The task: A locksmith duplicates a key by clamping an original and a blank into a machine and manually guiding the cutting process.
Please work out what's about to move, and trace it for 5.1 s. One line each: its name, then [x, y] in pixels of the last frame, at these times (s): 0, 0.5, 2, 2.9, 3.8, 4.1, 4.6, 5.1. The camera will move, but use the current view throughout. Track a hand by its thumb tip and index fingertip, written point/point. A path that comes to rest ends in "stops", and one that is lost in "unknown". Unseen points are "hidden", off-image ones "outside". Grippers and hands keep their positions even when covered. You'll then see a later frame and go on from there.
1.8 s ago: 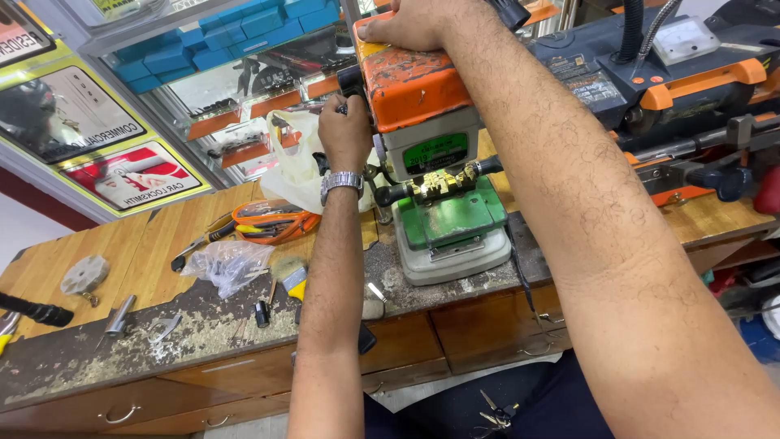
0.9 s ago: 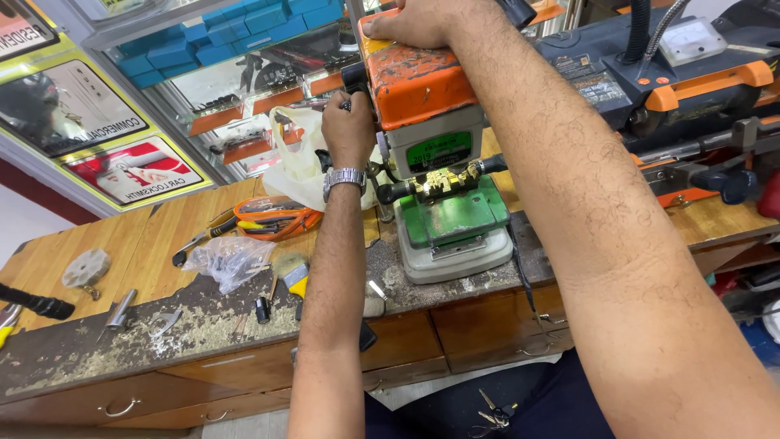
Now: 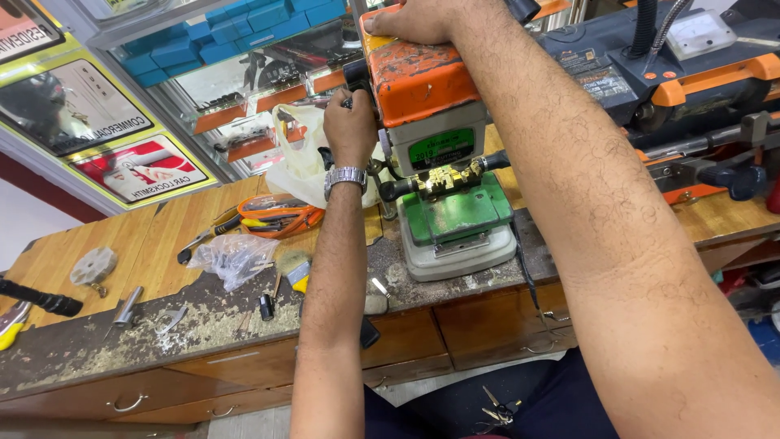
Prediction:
right hand: [362, 25]/[401, 28] [364, 24]/[397, 37] [366, 24]/[403, 30] [364, 23]/[402, 28] [365, 23]/[401, 29] [366, 26]/[406, 28] [364, 24]/[404, 24] [366, 24]/[399, 1]

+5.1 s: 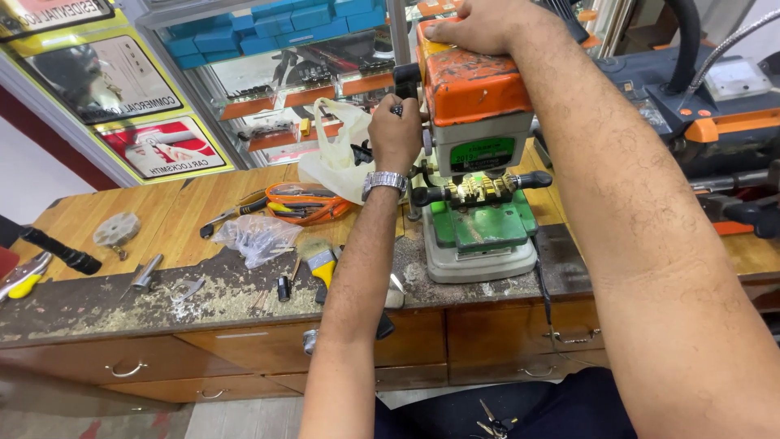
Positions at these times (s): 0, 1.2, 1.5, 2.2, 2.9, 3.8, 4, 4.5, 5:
black control lever of the key cutting machine: [397, 110] [397, 108] [398, 110] [402, 116] [406, 117] [401, 99] [397, 89] [396, 93] [407, 106]
green sliding carriage with brass key clamps: [483, 209] [479, 208] [480, 210] [485, 215] [489, 215] [487, 200] [491, 188] [482, 172] [481, 180]
left hand: [409, 104]/[413, 117] [408, 101]/[410, 116] [409, 104]/[412, 119] [412, 108]/[413, 124] [416, 110]/[417, 126] [412, 92]/[414, 107] [408, 82]/[409, 99] [406, 82]/[405, 99] [417, 94]/[416, 108]
right hand: [425, 33]/[456, 16] [427, 34]/[458, 21] [430, 33]/[460, 21] [433, 31]/[460, 41] [438, 30]/[468, 48] [426, 26]/[456, 29] [425, 1]/[461, 13] outside [439, 17]/outside

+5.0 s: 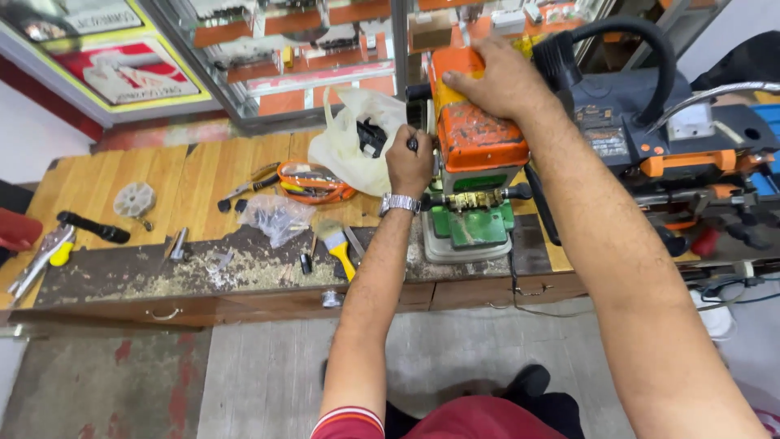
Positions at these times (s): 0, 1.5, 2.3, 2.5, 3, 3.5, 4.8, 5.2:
black control lever of the key cutting machine: [412, 144] [406, 154] [405, 149] [403, 149] [402, 146] [403, 148] [406, 162] [406, 164]
left hand: [420, 134]/[420, 145] [413, 146]/[414, 155] [413, 141]/[415, 151] [412, 141]/[415, 150] [411, 140]/[414, 149] [411, 141]/[414, 151] [415, 153]/[416, 164] [415, 154]/[415, 166]
right hand: [446, 76]/[470, 46] [440, 97]/[466, 81] [439, 98]/[452, 72] [438, 98]/[450, 70] [438, 99]/[455, 68] [438, 98]/[454, 72] [438, 98]/[452, 74] [436, 98]/[460, 67]

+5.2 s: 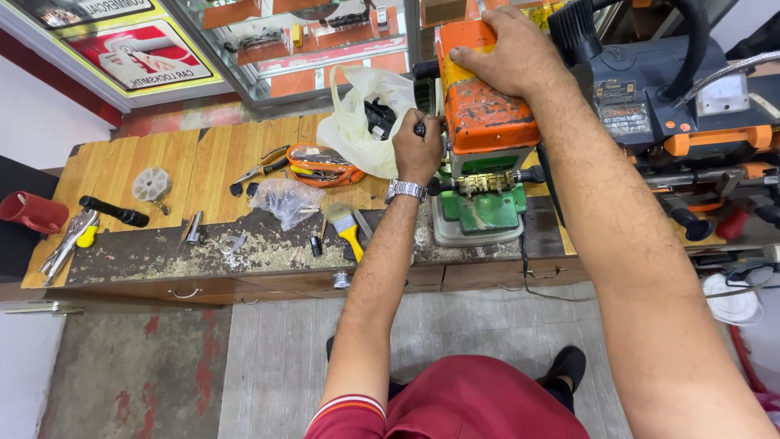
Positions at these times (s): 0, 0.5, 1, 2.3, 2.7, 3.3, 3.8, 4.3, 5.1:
black control lever of the key cutting machine: [419, 128] [418, 123] [417, 118] [416, 107] [417, 107] [416, 109] [415, 113] stops
left hand: [429, 117]/[429, 130] [428, 115]/[428, 125] [426, 110]/[428, 121] [425, 101]/[424, 114] [426, 101]/[424, 113] [426, 103]/[426, 114] [424, 105]/[422, 120] [429, 104]/[428, 120] [430, 108]/[441, 123]

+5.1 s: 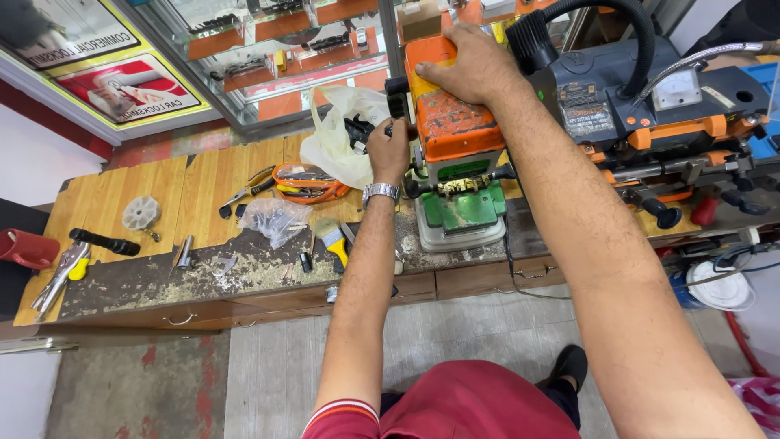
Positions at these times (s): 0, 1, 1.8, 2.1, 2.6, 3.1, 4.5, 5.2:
left hand: [402, 122]/[414, 135] [403, 125]/[401, 143] [399, 125]/[401, 144] [402, 128]/[411, 143] [400, 127]/[410, 144] [399, 123]/[407, 141] [395, 115]/[396, 134] [396, 118]/[396, 137]

